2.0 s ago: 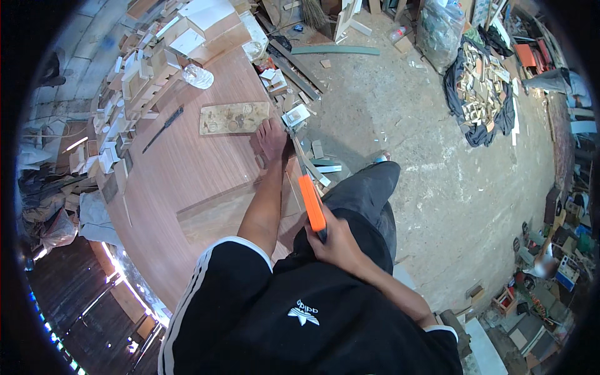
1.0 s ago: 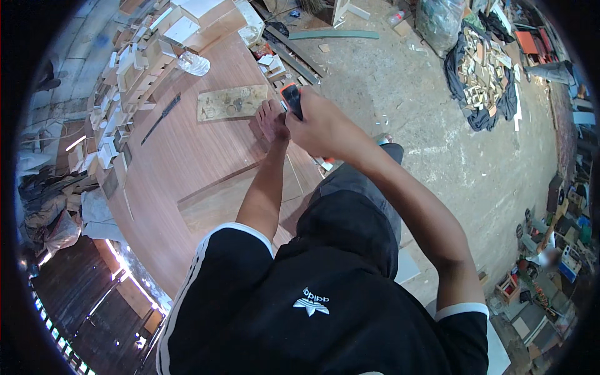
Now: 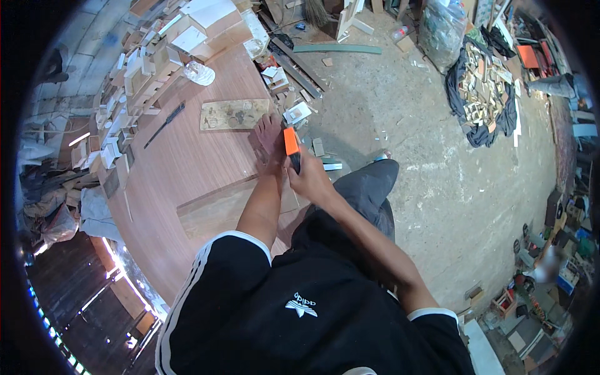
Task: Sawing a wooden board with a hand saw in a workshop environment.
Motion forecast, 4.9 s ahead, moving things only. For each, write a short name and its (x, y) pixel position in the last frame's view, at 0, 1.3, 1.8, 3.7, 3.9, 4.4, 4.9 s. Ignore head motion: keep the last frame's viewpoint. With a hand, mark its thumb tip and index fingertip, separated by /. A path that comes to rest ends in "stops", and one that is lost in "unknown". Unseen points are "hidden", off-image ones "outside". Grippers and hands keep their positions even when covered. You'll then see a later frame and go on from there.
hand saw with orange handle: (289, 134) (294, 141) (291, 127) (291, 161) (287, 146) (298, 166) (303, 176)
right hand: (290, 166)/(292, 148) (302, 178)/(305, 167) (290, 157)/(293, 150) (300, 207)/(298, 180) (297, 192)/(296, 168) (311, 222)/(309, 202) (313, 242)/(311, 214)

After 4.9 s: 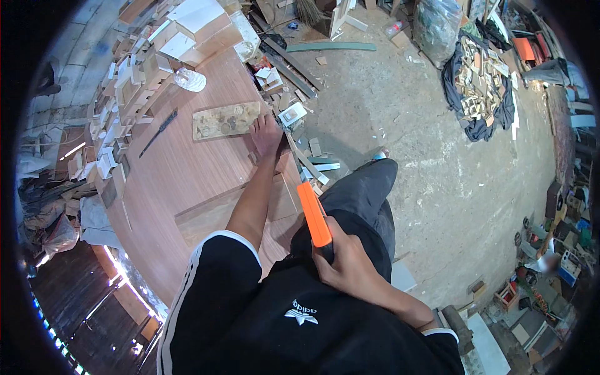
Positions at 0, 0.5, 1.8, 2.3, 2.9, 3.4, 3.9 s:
hand saw with orange handle: (303, 182) (290, 159) (298, 158) (284, 135) (284, 112) (282, 126) (293, 142)
left hand: (274, 122)/(270, 119) (274, 122)/(271, 120) (272, 122)/(268, 121) (279, 124)/(273, 121) (288, 119)/(283, 116) (282, 123)/(276, 117) (276, 122)/(272, 117)
right hand: (314, 249)/(312, 221) (302, 216)/(300, 192) (304, 211)/(304, 194) (284, 158)/(290, 149) (282, 129)/(286, 134) (284, 151)/(286, 141) (303, 187)/(304, 172)

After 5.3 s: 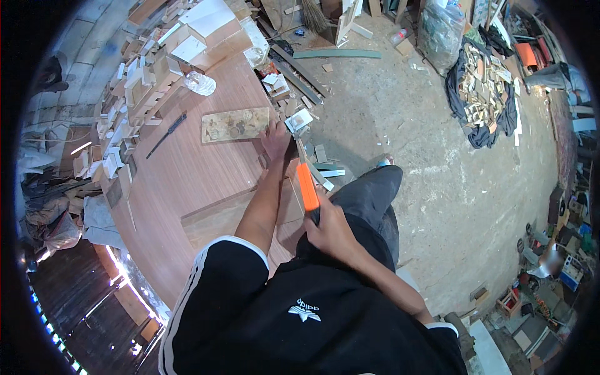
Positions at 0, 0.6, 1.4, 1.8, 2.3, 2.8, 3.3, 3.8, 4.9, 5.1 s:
hand saw with orange handle: (302, 164) (305, 174) (311, 161) (297, 125) (299, 159) (309, 171) (308, 173) (310, 175) (315, 170) (305, 144)
right hand: (309, 217)/(308, 191) (315, 233)/(314, 204) (322, 214)/(325, 191) (297, 147)/(299, 136) (312, 201)/(312, 182) (321, 223)/(318, 206) (319, 221)/(317, 206) (321, 224)/(319, 206) (328, 230)/(334, 206) (313, 185)/(316, 170)

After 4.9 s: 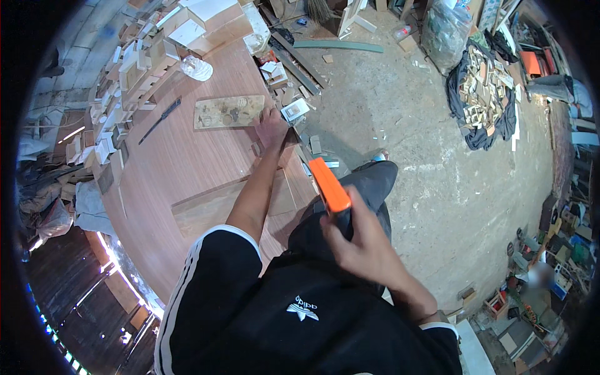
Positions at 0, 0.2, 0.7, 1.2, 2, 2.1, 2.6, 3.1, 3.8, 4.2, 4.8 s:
hand saw with orange handle: (314, 162) (305, 135) (346, 100) (316, 143) (342, 127) (342, 122) (378, 119) (494, 124) (255, 144) (244, 158) (232, 171)
small plywood piece: hidden hidden (272, 128) (272, 123) (284, 138) (283, 131) (284, 125) (292, 123) (254, 166) (245, 170) (239, 170)
left hand: (279, 117)/(277, 115) (283, 119)/(282, 115) (282, 120)/(279, 115) (277, 113)/(276, 109) (279, 149)/(267, 126) (283, 148)/(271, 124) (288, 149)/(266, 132) (298, 157)/(279, 151) (255, 175)/(268, 147) (264, 155)/(255, 156) (258, 166)/(257, 170)
right hand: (323, 224)/(331, 200) (310, 176)/(314, 161) (347, 138)/(350, 137) (334, 174)/(336, 170) (358, 156)/(359, 152) (360, 155)/(359, 149) (406, 158)/(401, 147) (487, 98)/(481, 93) (293, 96)/(290, 100) (291, 122)/(292, 131) (260, 114)/(256, 99)

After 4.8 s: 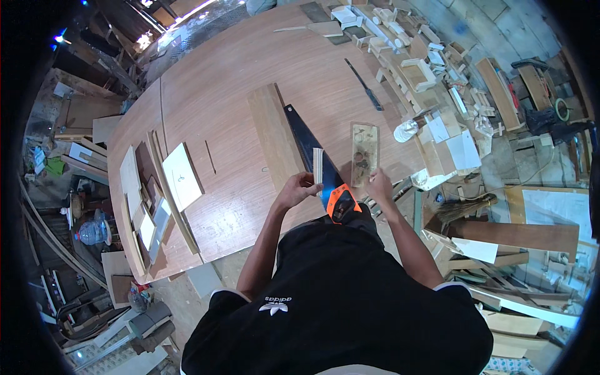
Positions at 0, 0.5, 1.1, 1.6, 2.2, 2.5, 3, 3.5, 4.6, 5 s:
small plywood piece: (318, 167) (303, 174) (310, 171) (312, 206) (300, 235) (305, 247) (309, 242) (322, 251) (335, 250) (333, 251)
wooden sanding block: (365, 155) (359, 152) (344, 175) (330, 206) (343, 243) (349, 259) (354, 255) (401, 261) (397, 261) (390, 263)
left hand: (321, 186)/(317, 180) (306, 189)/(309, 173) (302, 167)/(319, 175) (311, 200)/(322, 209) (297, 226)/(313, 236) (304, 241)/(318, 249) (317, 238)/(328, 239) (327, 247)/(333, 251) (339, 241)/(344, 258) (336, 241)/(341, 259)
right hand: (360, 179)/(373, 174) (350, 171)/(370, 149) (371, 196)/(343, 173) (325, 230)/(346, 190) (320, 253)/(348, 233) (323, 269)/(357, 252) (326, 272)/(355, 258) (361, 266)/(395, 255) (361, 275)/(395, 264) (350, 274)/(384, 262)

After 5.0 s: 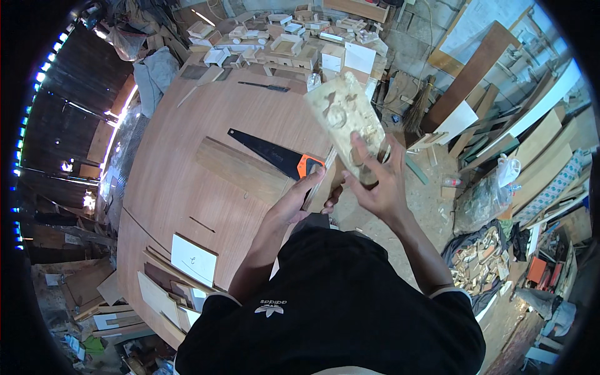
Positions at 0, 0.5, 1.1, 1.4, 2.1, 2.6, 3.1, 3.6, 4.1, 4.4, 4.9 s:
small plywood piece: (324, 180) (310, 189) (273, 203) (261, 196) (251, 202) (246, 216) (238, 244) (233, 249) (230, 247) (231, 252) (232, 255)
wooden sanding block: (348, 125) (351, 116) (273, 148) (290, 145) (252, 155) (242, 165) (230, 184) (218, 205) (202, 214) (202, 223) (213, 211)
left hand: (316, 167)/(337, 183) (297, 178)/(322, 188) (259, 198)/(284, 195) (247, 204)/(274, 187) (242, 222)/(256, 187) (234, 232)/(250, 196) (219, 248)/(248, 230) (216, 247)/(243, 237) (217, 247)/(241, 232) (216, 244)/(238, 227) (217, 239)/(244, 241)
right hand: (349, 178)/(355, 140) (345, 166)/(350, 130) (289, 191)/(284, 154) (290, 175)/(295, 138) (261, 200)/(261, 154) (257, 215)/(250, 169) (255, 230)/(242, 195) (245, 246)/(228, 214) (232, 253)/(210, 223) (237, 254)/(214, 225) (249, 241)/(222, 217)

